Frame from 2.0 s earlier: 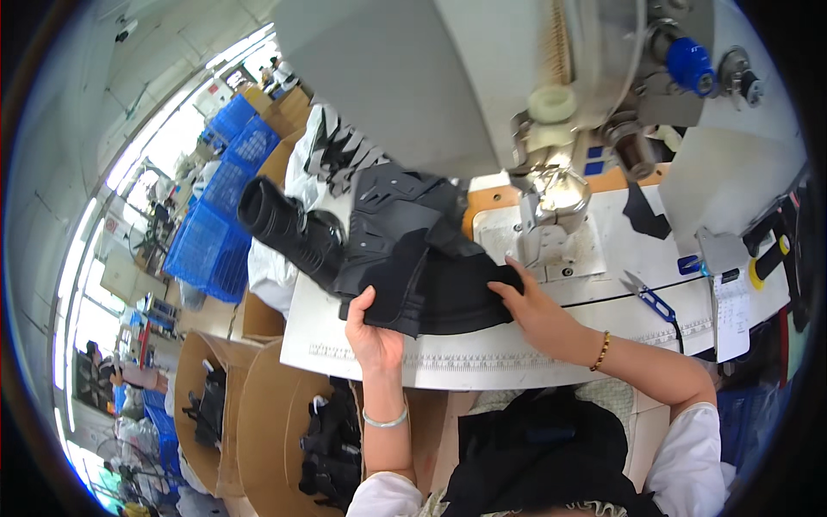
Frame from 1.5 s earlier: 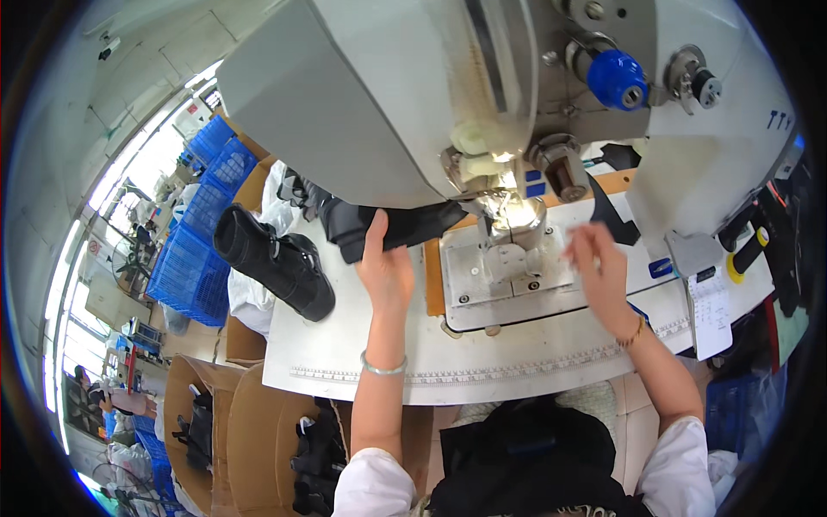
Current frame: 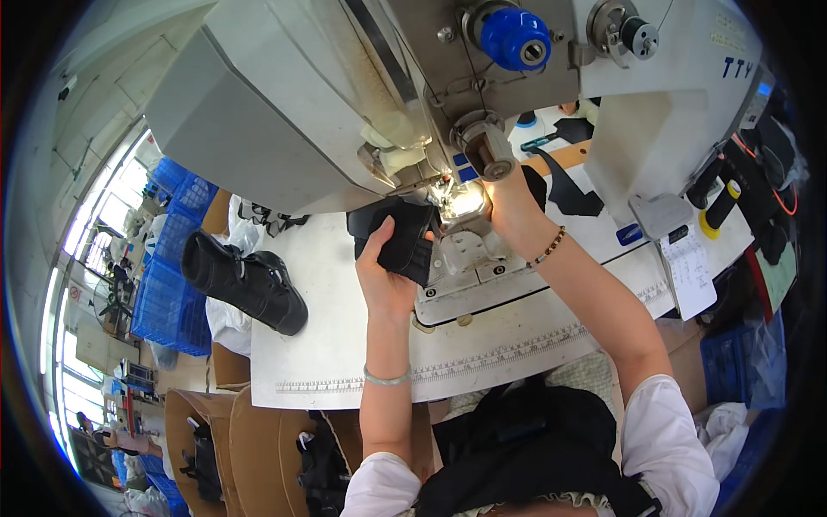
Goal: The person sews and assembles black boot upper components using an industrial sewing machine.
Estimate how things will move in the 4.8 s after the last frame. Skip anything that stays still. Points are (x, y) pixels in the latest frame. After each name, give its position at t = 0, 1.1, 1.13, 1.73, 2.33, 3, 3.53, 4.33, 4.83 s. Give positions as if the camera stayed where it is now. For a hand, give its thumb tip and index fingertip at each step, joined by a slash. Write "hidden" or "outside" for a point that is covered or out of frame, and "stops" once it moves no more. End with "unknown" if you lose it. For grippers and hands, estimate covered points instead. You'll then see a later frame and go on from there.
black boot upper: (398, 233) (414, 245) (416, 246) (412, 252) (410, 251) (419, 252) (442, 264) (444, 259) (450, 262)
left hand: (385, 223)/(391, 210) (416, 264)/(420, 245) (419, 265)/(424, 245) (423, 279)/(433, 255) (411, 274)/(418, 264) (430, 284)/(443, 266) (461, 309)/(461, 249) (406, 272)/(412, 243) (425, 280)/(432, 247)
right hand: (465, 155)/(459, 160) (473, 170)/(470, 179) (473, 170)/(470, 178) (478, 182)/(476, 183) (485, 200)/(478, 183) (493, 192)/(479, 175) (465, 258)/(462, 254) (457, 248)/(460, 260) (464, 237)/(462, 250)

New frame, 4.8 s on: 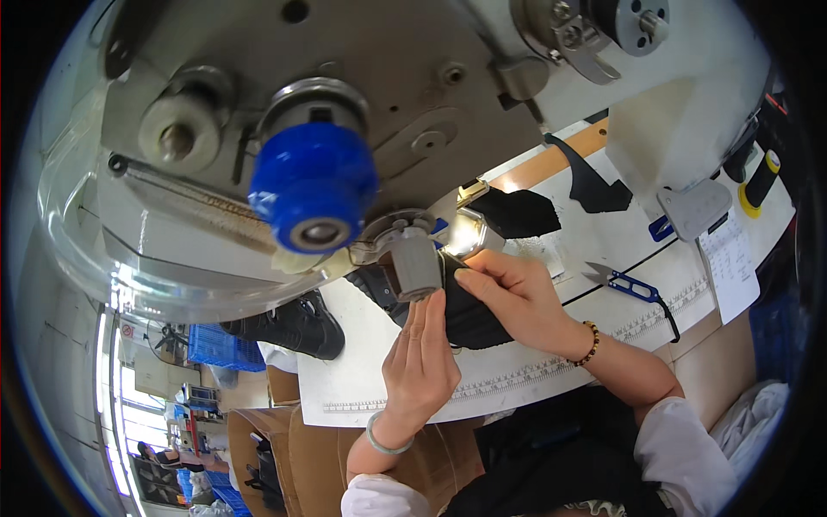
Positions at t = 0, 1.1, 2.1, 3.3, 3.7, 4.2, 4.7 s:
black boot upper: (452, 304) (416, 285) (416, 289) (415, 295) (439, 308) (443, 297) (447, 296)
left hand: (430, 324)/(430, 294) (463, 332)/(455, 285) (461, 340)/(455, 288) (457, 337)/(458, 287) (461, 347)/(451, 301) (406, 321)/(400, 291) (434, 326)/(437, 294)
right hand: (464, 276)/(467, 287) (488, 214)/(485, 205) (497, 207)/(502, 212) (500, 211)/(489, 205) (501, 205)/(492, 198) (454, 289)/(471, 299) (455, 296)/(472, 304)

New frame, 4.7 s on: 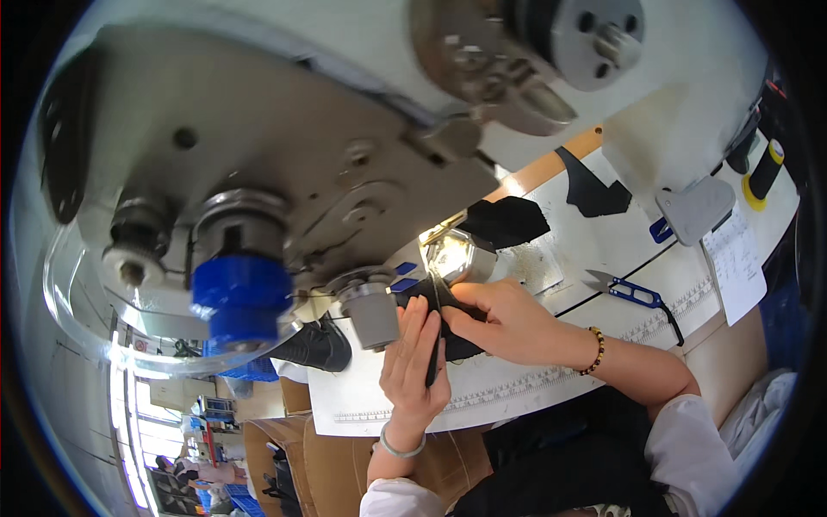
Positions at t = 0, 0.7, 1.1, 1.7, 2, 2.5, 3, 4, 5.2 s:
black boot upper: (439, 313) (405, 315) (401, 315) (400, 312) (406, 308) (411, 307) (415, 311) (413, 295) (398, 308)
left hand: (428, 341)/(429, 312) (460, 341)/(450, 307) (447, 333)/(448, 305) (436, 342)/(437, 307) (423, 336)/(433, 302) (435, 328)/(430, 300) (419, 353)/(417, 311) (415, 324)/(414, 298) (453, 334)/(433, 300)
right hand: (447, 313)/(465, 319) (482, 322)/(467, 325) (497, 230)/(474, 228) (502, 242)/(483, 243) (505, 238)/(478, 237) (508, 239)/(482, 233) (462, 331)/(458, 315) (433, 318)/(434, 315) (473, 318)/(461, 305)

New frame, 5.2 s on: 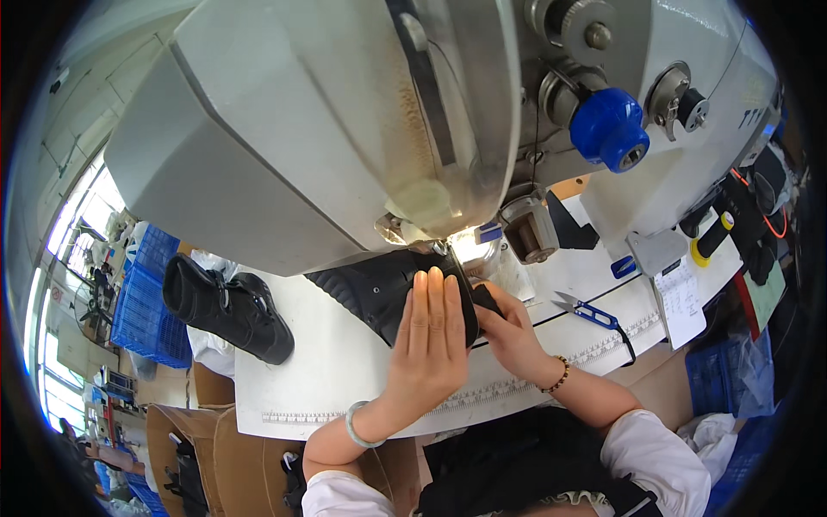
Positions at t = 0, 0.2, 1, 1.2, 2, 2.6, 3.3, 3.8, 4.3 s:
black boot upper: (398, 291) (413, 292) (402, 286) (400, 283) (397, 285) (383, 251) (387, 237) (396, 239) (397, 235)
left hand: (454, 323)/(447, 284) (453, 359)/(439, 324) (420, 336)/(440, 310) (417, 337)/(441, 309) (412, 342)/(434, 303) (399, 330)/(421, 314) (407, 336)/(414, 323) (416, 341)/(434, 323) (420, 345)/(430, 341)
right hand: (472, 311)/(459, 298) (470, 341)/(457, 319) (474, 330)/(457, 337) (474, 323)/(458, 337) (470, 323)/(458, 331) (478, 304)/(463, 313) (501, 288)/(491, 287) (511, 285)/(496, 285) (526, 280)/(509, 279)

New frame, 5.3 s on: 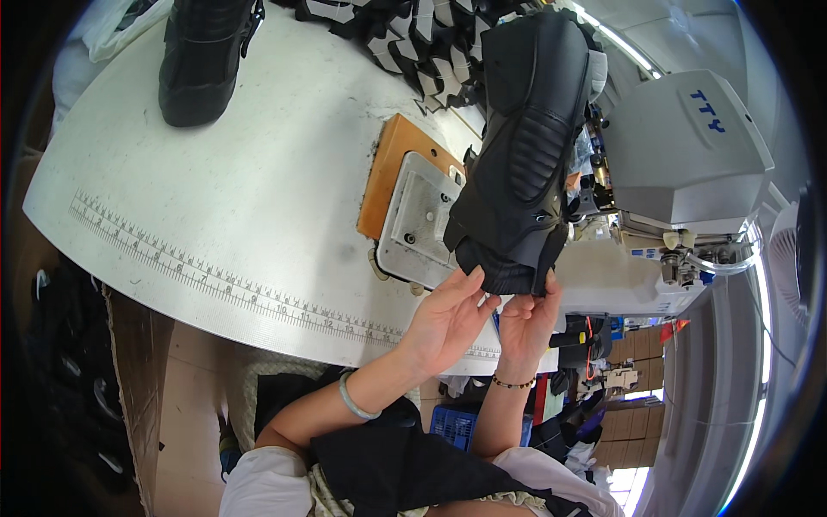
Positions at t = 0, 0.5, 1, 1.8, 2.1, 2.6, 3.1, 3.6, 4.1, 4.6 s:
black boot upper: (530, 162) (528, 165) (505, 159) (521, 163) (520, 161) (523, 163) (522, 170) (523, 170) (521, 170) (522, 163)
silver marking pen: hidden hidden hidden (535, 326) (551, 407) (586, 344) (556, 339) (556, 342) (558, 339) (533, 367)
left hand: (473, 274)/(486, 258) (470, 273)/(480, 276) (441, 263)/(470, 253) (463, 272)/(480, 272) (463, 269)/(483, 269) (464, 272)/(464, 291) (462, 275)/(460, 292) (464, 279)/(463, 293) (463, 279)/(463, 291) (451, 254)/(469, 260)
right hand: (552, 274)/(545, 266) (552, 276)/(543, 270) (534, 291)/(509, 288) (531, 324)/(537, 316) (574, 377)/(581, 349) (547, 329)/(533, 302) (521, 295)/(533, 301) (508, 293)/(527, 300) (515, 296)/(527, 301) (531, 346)/(535, 343)

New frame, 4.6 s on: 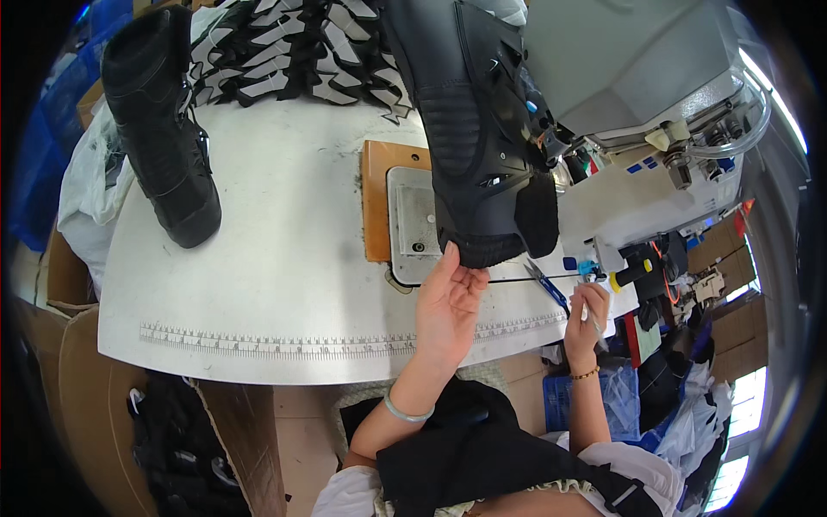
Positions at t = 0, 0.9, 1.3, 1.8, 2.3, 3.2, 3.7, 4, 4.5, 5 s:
black boot upper: (476, 136) (438, 183) (454, 169) (452, 173) (478, 154) (468, 147) (474, 188) (505, 180) (497, 178) (498, 183)
left hand: (447, 250)/(466, 248) (402, 242)/(419, 247) (416, 247)/(439, 256) (409, 234)/(447, 229) (424, 228)/(465, 207) (425, 229)/(453, 212) (412, 215)/(437, 216) (491, 276)/(515, 237) (485, 244)/(526, 211) (493, 236)/(529, 214)
right hand: (586, 299)/(588, 296) (571, 281)/(571, 267) (573, 276)/(572, 268) (545, 277)/(540, 268) (543, 222)/(523, 249) (528, 225)/(512, 249) (539, 223)/(511, 229) (526, 231)/(513, 239) (526, 236)/(514, 241) (541, 227)/(522, 235)

